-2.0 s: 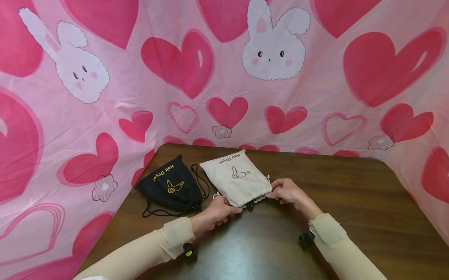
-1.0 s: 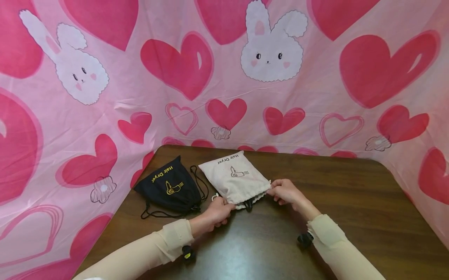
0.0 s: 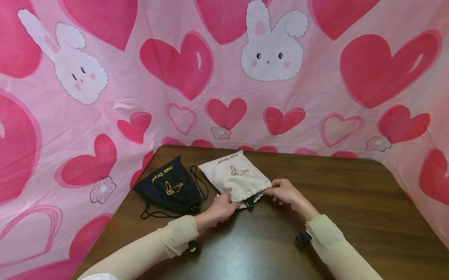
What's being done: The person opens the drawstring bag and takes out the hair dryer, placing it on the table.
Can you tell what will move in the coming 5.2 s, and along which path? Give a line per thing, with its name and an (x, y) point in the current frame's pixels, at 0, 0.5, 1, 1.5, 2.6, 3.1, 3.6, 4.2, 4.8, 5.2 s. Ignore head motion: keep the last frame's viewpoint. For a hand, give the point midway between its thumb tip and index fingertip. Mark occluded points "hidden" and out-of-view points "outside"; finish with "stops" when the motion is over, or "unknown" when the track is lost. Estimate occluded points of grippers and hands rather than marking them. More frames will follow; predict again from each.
left hand: (238, 208) (232, 210) (230, 210) (227, 211) stops

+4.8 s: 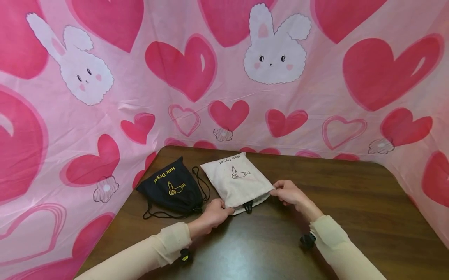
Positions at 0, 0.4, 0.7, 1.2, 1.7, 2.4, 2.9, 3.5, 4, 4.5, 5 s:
black hair dryer: (248, 206) (248, 206) (248, 206) (248, 206) (248, 206) (248, 206) (248, 206) (252, 198) (253, 197) (257, 197) (259, 194)
left hand: (230, 214) (226, 214) (226, 213) (227, 218) (235, 225) (218, 167) (217, 161) (218, 163) (216, 163) (213, 164) (207, 168)
right hand: (271, 194) (275, 193) (276, 191) (276, 191) (276, 190) (275, 196) (262, 213) (258, 214) (259, 213) (262, 211) (262, 206)

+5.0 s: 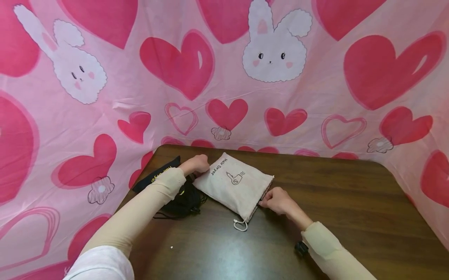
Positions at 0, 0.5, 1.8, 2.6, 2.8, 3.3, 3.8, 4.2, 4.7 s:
black hair dryer: (260, 202) (261, 203) (262, 202) (264, 201) (264, 201) (265, 202) (266, 202) (265, 198) (266, 194)
right hand: (262, 208) (262, 208) (267, 208) (270, 209) (271, 209) (273, 210) (275, 211) (267, 203) (267, 201)

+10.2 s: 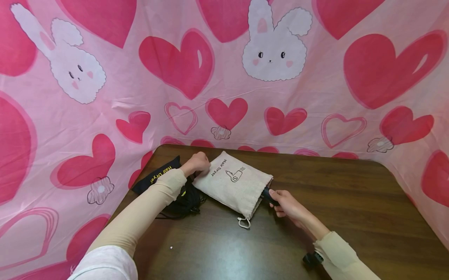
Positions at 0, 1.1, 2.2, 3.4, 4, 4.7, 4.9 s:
right hand: (269, 197) (272, 197) (274, 198) (278, 199) (280, 199) stops

